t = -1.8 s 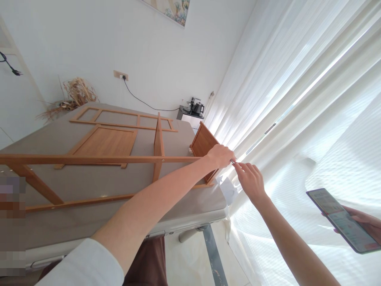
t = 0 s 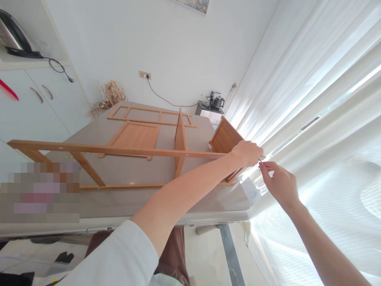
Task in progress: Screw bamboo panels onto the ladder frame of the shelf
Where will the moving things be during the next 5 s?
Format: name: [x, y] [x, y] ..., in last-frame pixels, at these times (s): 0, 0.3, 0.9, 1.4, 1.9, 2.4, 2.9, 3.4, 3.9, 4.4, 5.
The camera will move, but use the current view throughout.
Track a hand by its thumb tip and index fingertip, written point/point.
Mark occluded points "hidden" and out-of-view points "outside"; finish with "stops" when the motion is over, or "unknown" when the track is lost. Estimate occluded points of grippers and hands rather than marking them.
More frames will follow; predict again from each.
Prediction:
right hand: [261, 166]/[263, 167] [260, 166]/[263, 167] [265, 168]/[264, 170] [264, 167]/[264, 169] [260, 164]/[259, 168] [261, 165]/[261, 170] [262, 167]/[262, 168] [268, 169]/[264, 169] [273, 169]/[263, 168] stops

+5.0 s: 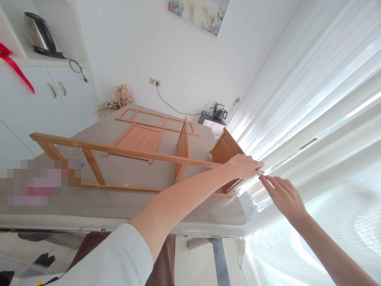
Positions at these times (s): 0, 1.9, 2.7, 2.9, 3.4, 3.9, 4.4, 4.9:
right hand: [272, 185]/[261, 179] [263, 188]/[257, 185] [261, 180]/[259, 184] [262, 182]/[260, 183] [272, 184]/[263, 183] [271, 184]/[263, 180] [270, 183]/[262, 182] [259, 179]/[259, 185]

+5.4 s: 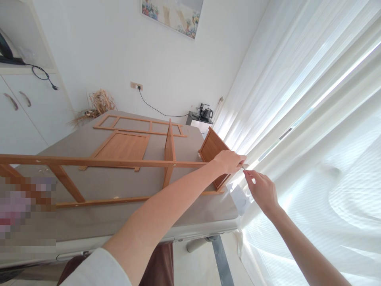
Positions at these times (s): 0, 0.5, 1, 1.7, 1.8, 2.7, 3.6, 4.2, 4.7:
right hand: [246, 174]/[246, 175] [250, 175]/[247, 178] [243, 170]/[240, 174] [245, 173]/[246, 178] [249, 174]/[248, 180] [253, 175]/[248, 178] [251, 174]/[251, 180] [251, 174]/[250, 180] [244, 173]/[245, 176]

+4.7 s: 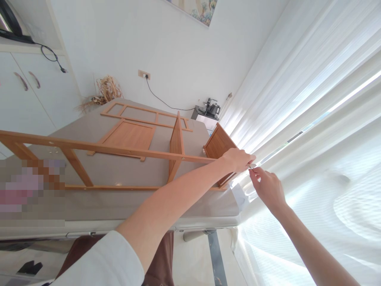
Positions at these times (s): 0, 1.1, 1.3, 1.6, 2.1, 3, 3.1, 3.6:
right hand: [252, 172]/[253, 176] [252, 173]/[252, 176] [252, 173]/[253, 176] [256, 173]/[255, 178] [260, 175]/[254, 174] [254, 175]/[252, 174] [255, 175]/[253, 172] [259, 177]/[255, 171]

